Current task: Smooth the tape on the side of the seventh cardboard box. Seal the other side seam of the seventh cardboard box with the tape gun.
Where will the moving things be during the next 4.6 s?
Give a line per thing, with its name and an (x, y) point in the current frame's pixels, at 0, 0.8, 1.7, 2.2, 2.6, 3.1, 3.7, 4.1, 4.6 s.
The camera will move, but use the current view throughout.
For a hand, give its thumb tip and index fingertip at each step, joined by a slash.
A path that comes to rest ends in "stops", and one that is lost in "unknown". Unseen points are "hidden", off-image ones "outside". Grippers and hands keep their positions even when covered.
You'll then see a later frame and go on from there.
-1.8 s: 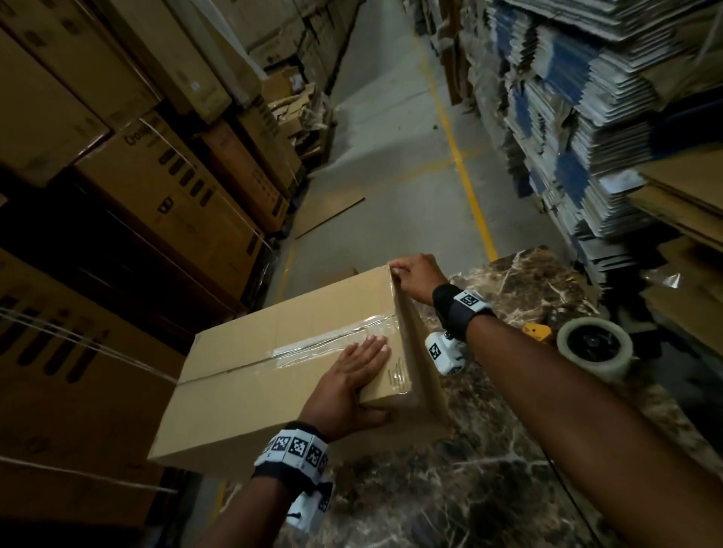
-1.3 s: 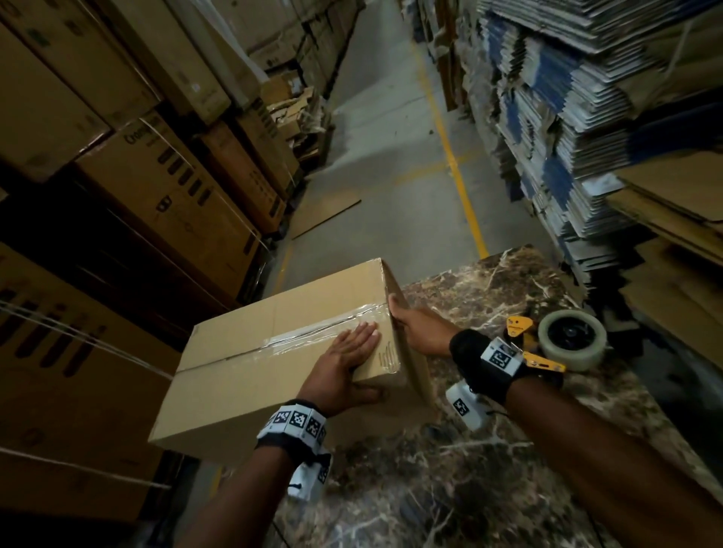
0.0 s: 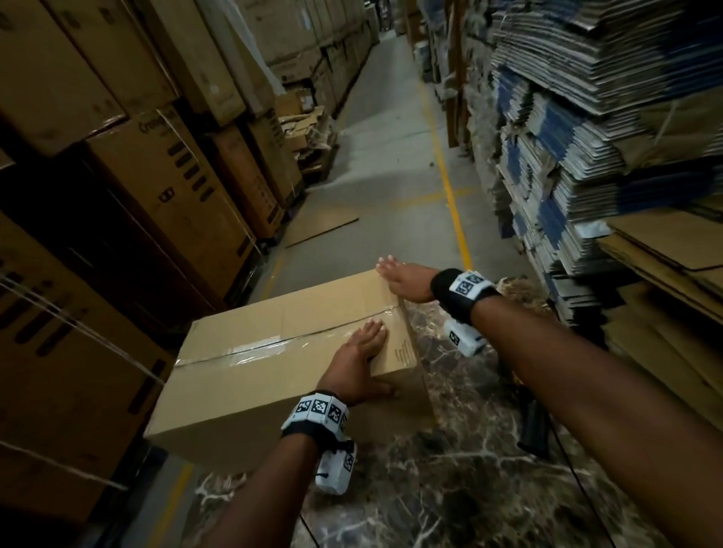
brown cardboard box: (289, 367) (289, 369) (338, 363) (349, 364) (346, 374) (353, 366) (374, 372) stops
orange and black tape gun with clear tape roll: (533, 418) (533, 418) (549, 370) (564, 373) (520, 323) (391, 340) (324, 369) (319, 360) (300, 361)
left hand: (397, 390)/(382, 321) (400, 390)/(379, 327) (471, 347)/(433, 298) (348, 414)/(313, 358) (265, 452)/(239, 387) (326, 426)/(290, 376) (281, 333)/(304, 352) (288, 356)/(296, 354) (289, 361)/(298, 360)
right hand: (391, 281)/(380, 262) (432, 350)/(395, 333) (526, 372)/(515, 386) (575, 372)/(534, 396) (526, 335)/(505, 370) (421, 351)/(405, 384) (377, 365)/(350, 417) (368, 361)/(342, 409) (355, 364)/(339, 413)

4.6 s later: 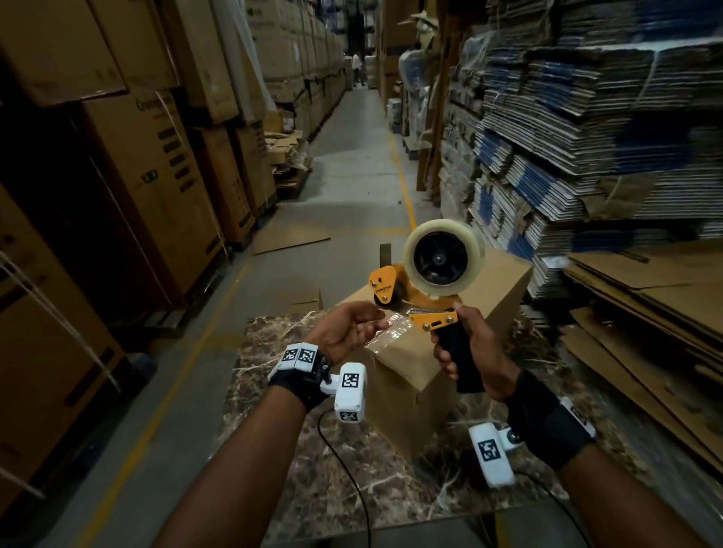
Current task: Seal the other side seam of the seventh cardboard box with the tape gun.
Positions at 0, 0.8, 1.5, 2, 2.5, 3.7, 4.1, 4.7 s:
brown cardboard box: (425, 339) (425, 339) (425, 339) (425, 339) (426, 331) (443, 326) stops
orange and black tape gun with clear tape roll: (432, 287) (399, 317) (379, 325) (378, 326) (413, 344) (525, 415) (533, 405) (551, 413)
left hand: (373, 310)/(379, 310) (318, 303)/(313, 287) (324, 306)/(325, 291) (339, 304)/(331, 319) (342, 311)/(335, 317) (411, 366)/(365, 345) (414, 365)/(365, 352) (421, 364)/(364, 355)
right hand: (456, 301)/(435, 342) (425, 330)/(417, 369) (406, 340)/(413, 375) (406, 339)/(409, 376) (444, 366)/(457, 405) (550, 435)/(549, 492) (540, 403)/(527, 463) (563, 414)/(550, 458)

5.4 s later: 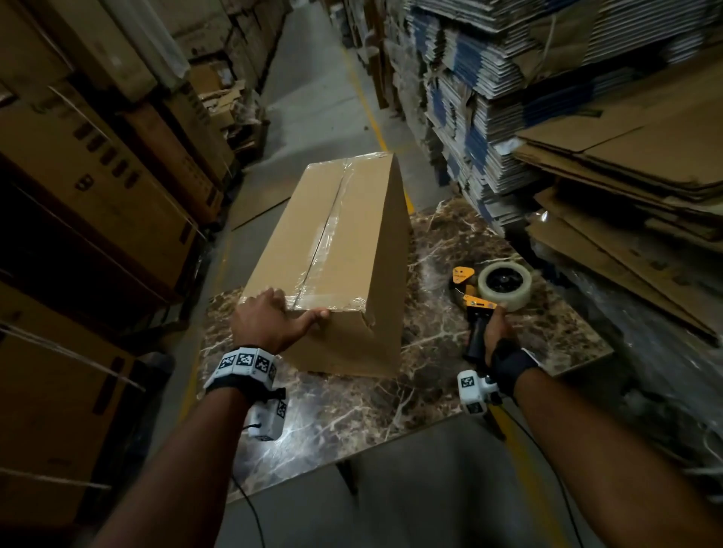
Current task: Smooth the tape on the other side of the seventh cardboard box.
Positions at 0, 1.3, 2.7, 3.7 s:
brown cardboard box: (334, 260) (306, 269) (292, 271) (287, 305)
left hand: (328, 308)/(282, 316) (312, 310)/(284, 294) (244, 318)/(252, 300) (259, 337)/(259, 351)
right hand: (513, 300)/(481, 323) (357, 313)/(358, 285) (339, 310)/(343, 303) (388, 324)/(368, 305)

